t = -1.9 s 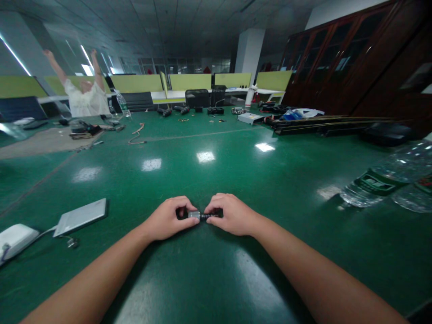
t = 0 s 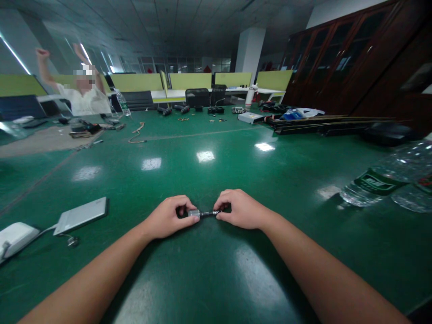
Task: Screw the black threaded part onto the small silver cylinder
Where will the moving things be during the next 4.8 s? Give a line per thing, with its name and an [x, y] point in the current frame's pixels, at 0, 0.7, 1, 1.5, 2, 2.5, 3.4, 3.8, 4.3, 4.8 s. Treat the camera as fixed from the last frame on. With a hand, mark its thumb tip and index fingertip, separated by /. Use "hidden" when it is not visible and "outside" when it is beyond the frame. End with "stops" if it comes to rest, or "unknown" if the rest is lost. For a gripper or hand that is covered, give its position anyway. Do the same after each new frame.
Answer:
black threaded part: [220, 212] [214, 212] [210, 213] [210, 213] [210, 213] [210, 213] [211, 213] [214, 213] [215, 213] [220, 212]
right hand: [218, 216]/[214, 213] [217, 216]/[211, 212] [215, 214]/[206, 208] [211, 217]/[208, 215] [205, 220]/[201, 215] [206, 220]/[202, 216] [209, 220]/[205, 216] [211, 220]/[207, 216] [214, 218]/[210, 216] [218, 217]/[215, 215]

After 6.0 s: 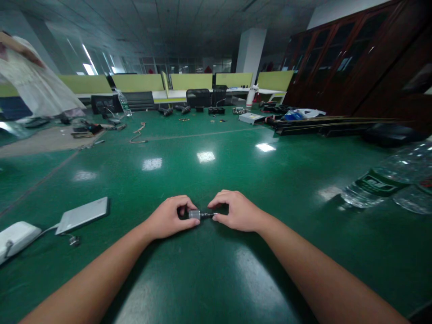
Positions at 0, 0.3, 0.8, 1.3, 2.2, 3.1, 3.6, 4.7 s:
black threaded part: [209, 214] [210, 214] [211, 213] [210, 214] [211, 215] [216, 213] [219, 213] [209, 214]
right hand: [215, 218]/[208, 210] [207, 220]/[204, 213] [205, 218]/[202, 215] [205, 219]/[202, 216] [208, 220]/[206, 216] [213, 218]/[210, 215] stops

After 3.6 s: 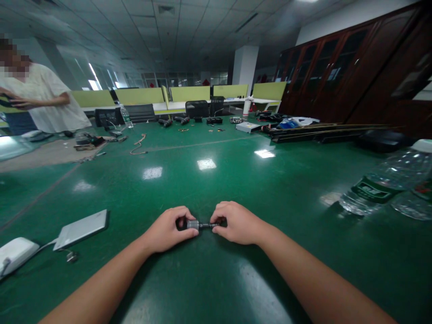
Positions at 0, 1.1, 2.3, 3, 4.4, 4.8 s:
black threaded part: [217, 224] [207, 226] [207, 225] [209, 225] [218, 224] [223, 219]
right hand: [214, 229]/[211, 227] [213, 230]/[205, 221] [202, 231]/[199, 228] [206, 231]/[203, 228] [215, 229]/[212, 227] [223, 224]/[219, 222]

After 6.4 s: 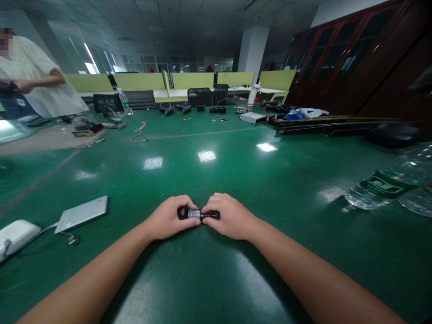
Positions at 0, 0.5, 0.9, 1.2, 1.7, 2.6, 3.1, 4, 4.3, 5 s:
black threaded part: [209, 214] [210, 215] [211, 215] [212, 214] [215, 213] [227, 208] [219, 213] [209, 215] stops
right hand: [204, 222]/[201, 217] [206, 220]/[202, 217] [208, 220]/[204, 216] [209, 219]/[206, 216] [213, 219]/[209, 216] [226, 214]/[223, 211] [217, 218]/[212, 215] [203, 218]/[202, 218] stops

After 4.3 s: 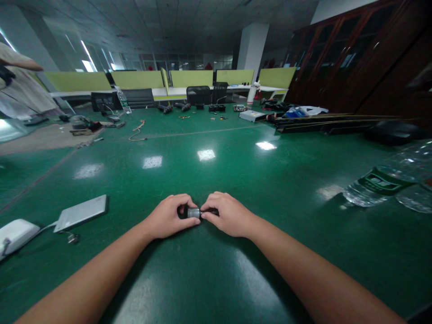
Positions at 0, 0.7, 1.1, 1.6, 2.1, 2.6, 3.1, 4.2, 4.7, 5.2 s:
black threaded part: [207, 213] [207, 213] [209, 213] [209, 214] [209, 214] [211, 214] [214, 214] [222, 211] [209, 215] [208, 214]

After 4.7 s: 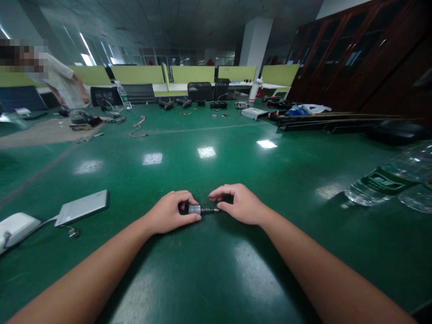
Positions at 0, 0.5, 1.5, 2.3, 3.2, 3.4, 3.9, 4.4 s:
right hand: [218, 206]/[207, 198] [209, 214]/[204, 210] [203, 215]/[201, 211] [204, 215]/[202, 213] [207, 215]/[205, 213] [209, 215]/[207, 212] [212, 214]/[208, 212] [214, 213]/[211, 211]

